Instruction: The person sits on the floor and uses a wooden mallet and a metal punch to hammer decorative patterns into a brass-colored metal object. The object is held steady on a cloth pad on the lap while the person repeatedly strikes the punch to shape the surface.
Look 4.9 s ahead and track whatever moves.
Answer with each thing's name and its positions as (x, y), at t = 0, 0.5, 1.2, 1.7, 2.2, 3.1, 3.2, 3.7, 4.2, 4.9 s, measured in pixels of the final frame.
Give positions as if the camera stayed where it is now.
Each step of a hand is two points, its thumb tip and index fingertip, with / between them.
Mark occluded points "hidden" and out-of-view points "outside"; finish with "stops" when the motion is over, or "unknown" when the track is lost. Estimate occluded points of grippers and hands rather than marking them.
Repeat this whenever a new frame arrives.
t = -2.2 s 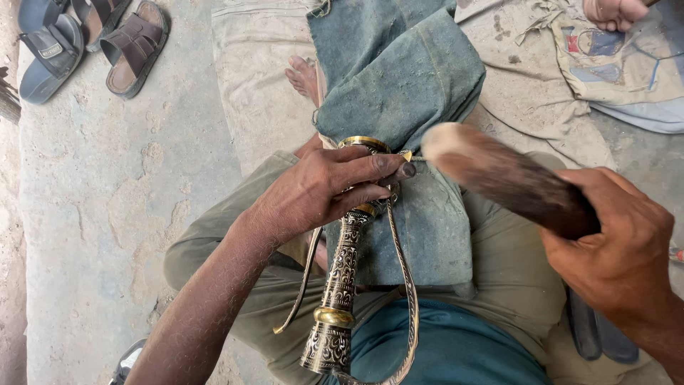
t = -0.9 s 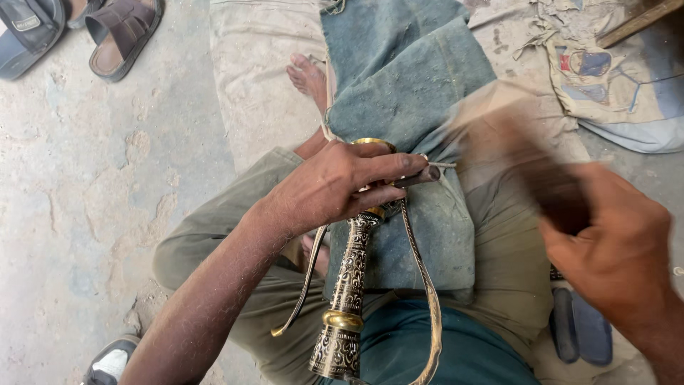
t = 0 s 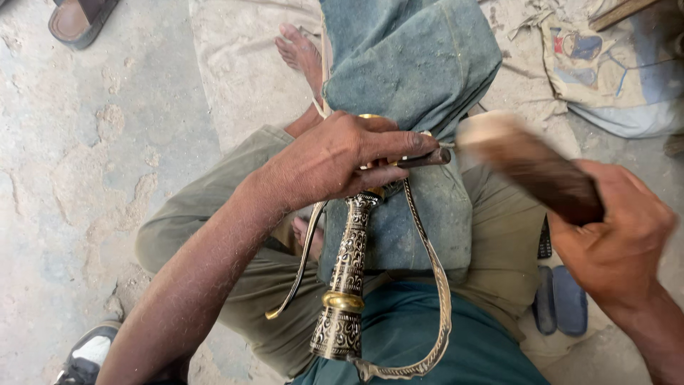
wooden mallet: (532, 169) (634, 194) (577, 207) (544, 142) (611, 221) (596, 158) (512, 176) (577, 177) (529, 178) (590, 252)
metal punch: (423, 159) (425, 163) (408, 147) (412, 150) (407, 165) (411, 150) (407, 152) (413, 156) (415, 156) (376, 125)
left hand: (406, 178)/(436, 140) (404, 177)/(438, 143) (387, 163)/(403, 134) (395, 170)/(415, 135) (397, 185)/(420, 152) (394, 174)/(416, 138) (396, 172)/(415, 132) (396, 175)/(420, 135) (400, 177)/(428, 140) (381, 153)/(382, 104)
right hand: (559, 199)/(584, 180) (551, 198)/(573, 192) (523, 205)/(536, 186) (540, 208)/(559, 189) (535, 215)/(557, 213) (533, 213)/(563, 191) (529, 233)/(554, 212) (528, 219)/(559, 199) (543, 225)/(568, 212) (530, 238)/(564, 215)

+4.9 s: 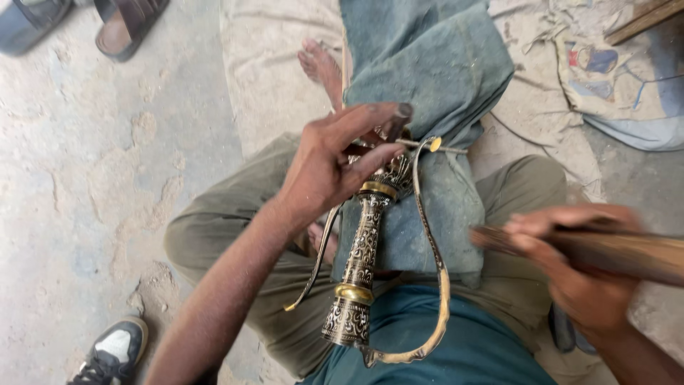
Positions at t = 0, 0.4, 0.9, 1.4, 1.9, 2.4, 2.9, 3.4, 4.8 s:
wooden mallet: (598, 250) (641, 150) (496, 91) (463, 91) (511, 68) (530, 100) (532, 125) (545, 113) (569, 110)
metal punch: (395, 125) (371, 122) (380, 118) (384, 125) (390, 123) (396, 123) (402, 128) (407, 135) (358, 128)
left hand: (399, 151)/(402, 106) (393, 139)/(368, 127) (395, 144)/(378, 105) (399, 142)/(384, 107) (401, 148)/(390, 105) (401, 152)/(395, 112) (405, 154)/(404, 112) (407, 160)/(411, 114) (383, 147)/(360, 144)
right hand: (540, 237)/(574, 215) (563, 186)/(591, 121) (614, 123)/(566, 58) (562, 131)/(531, 48) (565, 122)/(551, 60) (582, 141)/(567, 99) (593, 164)/(583, 114) (584, 182)/(594, 132) (493, 201)/(499, 172)

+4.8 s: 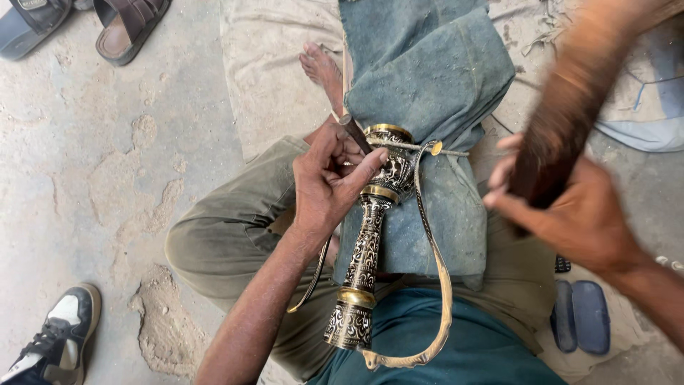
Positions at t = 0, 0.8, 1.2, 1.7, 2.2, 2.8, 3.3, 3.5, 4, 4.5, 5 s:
wooden mallet: (564, 112) (501, 61) (594, 95) (494, 62) (506, 89) (505, 69) (513, 94) (512, 101) (518, 95) (579, 109) (511, 87)
metal punch: (356, 135) (334, 127) (368, 121) (379, 119) (384, 122) (387, 118) (390, 121) (391, 126) (387, 130) (406, 126) (413, 138)
left hand: (382, 152)/(358, 150) (364, 142)/(350, 131) (390, 146)/(363, 146) (399, 145)/(376, 128) (398, 147)/(383, 121) (398, 147)/(387, 109) (399, 146)/(387, 111) (399, 149)/(389, 116) (397, 150)/(387, 117) (412, 158)/(409, 117) (414, 162)/(417, 123)
right hand: (492, 204)/(497, 175) (562, 136)/(565, 72) (532, 175)/(547, 124) (584, 102)/(574, 71) (579, 100)/(544, 61) (556, 110)/(537, 65) (568, 107)/(548, 65) (578, 112)/(558, 67) (568, 112)/(573, 84) (523, 194)/(537, 156) (557, 160)/(566, 129)

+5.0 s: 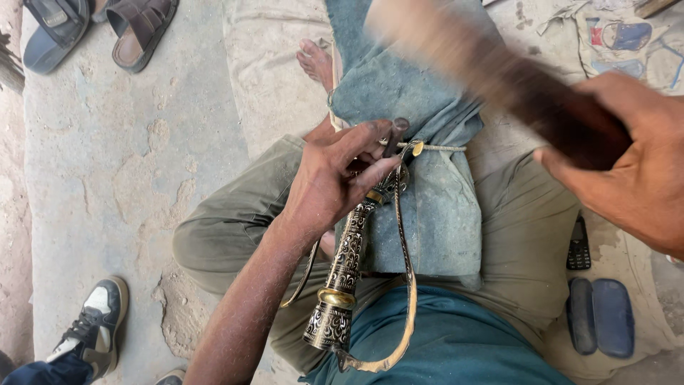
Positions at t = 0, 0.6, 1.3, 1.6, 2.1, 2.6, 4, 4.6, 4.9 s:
wooden mallet: (502, 77) (532, 61) (457, 58) (503, 64) (478, 69) (621, 101) (623, 268) (567, 311) (603, 326)
metal punch: (394, 137) (398, 129) (390, 133) (394, 132) (393, 137) (394, 137) (423, 175) hidden hidden
left hand: (397, 161)/(396, 122) (398, 161)/(397, 123) (396, 161)/(392, 119) (398, 164)/(395, 121) (394, 162)/(390, 122) (393, 162)/(389, 127) (408, 193)/(431, 160) (367, 247)/(360, 223) (399, 262)/(397, 239)
right hand: (556, 155)/(564, 121) (526, 133)/(553, 104) (492, 126)/(511, 82) (493, 119)/(522, 90) (521, 142)/(540, 105) (579, 171)/(603, 153) (547, 239)/(574, 236) (459, 267)/(468, 256) (461, 259)/(470, 249)

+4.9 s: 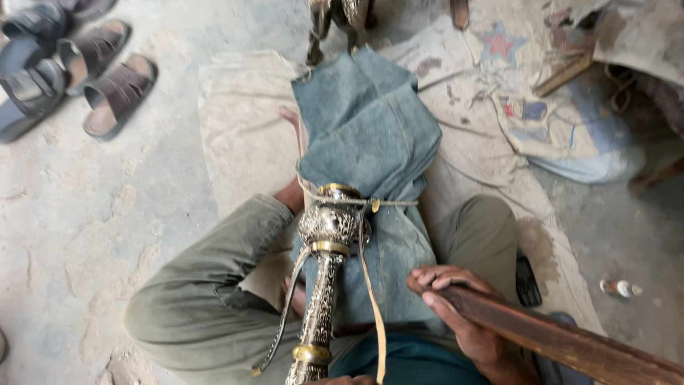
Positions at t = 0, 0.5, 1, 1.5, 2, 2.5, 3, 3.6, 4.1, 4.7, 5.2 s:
wooden mallet: (545, 337) (550, 309) (461, 199) (446, 197) (471, 175) (495, 194) (490, 172) (459, 172) (444, 168) (447, 148) (443, 159)
metal punch: hidden hidden (218, 238) (229, 227) (292, 163) (357, 164) (360, 168) (355, 169) (350, 163) (344, 162) (343, 162)
engraved brass ewer: (324, 281) (324, 281) (324, 281) (324, 281) (322, 259) (318, 260) (317, 263) (312, 265) stops
left hand: (369, 295)/(366, 274) (368, 341)/(368, 321) (217, 256)/(207, 258) (226, 245)/(218, 230) (311, 184)/(307, 178) (352, 188)/(364, 155) (355, 190)/(372, 157) (351, 188)/(364, 159) (345, 183)/(357, 150) (344, 184)/(351, 146) (342, 185)/(347, 148)
right hand: (425, 291)/(431, 280) (436, 276)/(441, 265) (441, 215)/(438, 200) (443, 195)/(433, 193) (446, 193)/(454, 177) (466, 227)/(466, 201) (479, 211)/(473, 196) (480, 202)/(478, 186) (470, 190)/(474, 177) (469, 185)/(470, 169) (472, 188)/(475, 178)

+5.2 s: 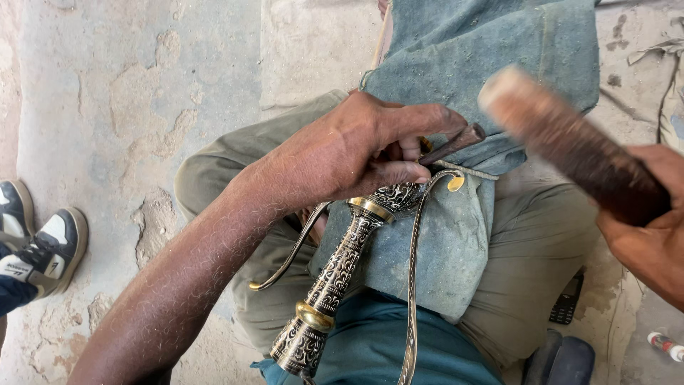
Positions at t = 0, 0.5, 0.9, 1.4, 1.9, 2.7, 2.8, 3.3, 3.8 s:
wooden mallet: (575, 148) (576, 147) (651, 195) (614, 141) (643, 245) (631, 313) (617, 279) outside (683, 106)
metal punch: (452, 145) (451, 141) (448, 142) (448, 145) (450, 139) (437, 131) (415, 138) (418, 153) (436, 147)
left hand: (435, 179)/(468, 125) (429, 177)/(462, 119) (429, 179)/(461, 120) (422, 177)/(458, 120) (427, 180)/(463, 125) (431, 176)/(426, 128) (425, 176)/(406, 138) (430, 181)/(417, 141) (436, 185)/(432, 143)
right hand: (593, 203)/(607, 193) (606, 192)/(625, 168) (616, 182)/(635, 152) (605, 217)/(612, 195) (582, 240)/(607, 213) (556, 271)/(616, 253) (503, 261)/(538, 236) (625, 192)/(642, 166) (642, 152)/(651, 121)

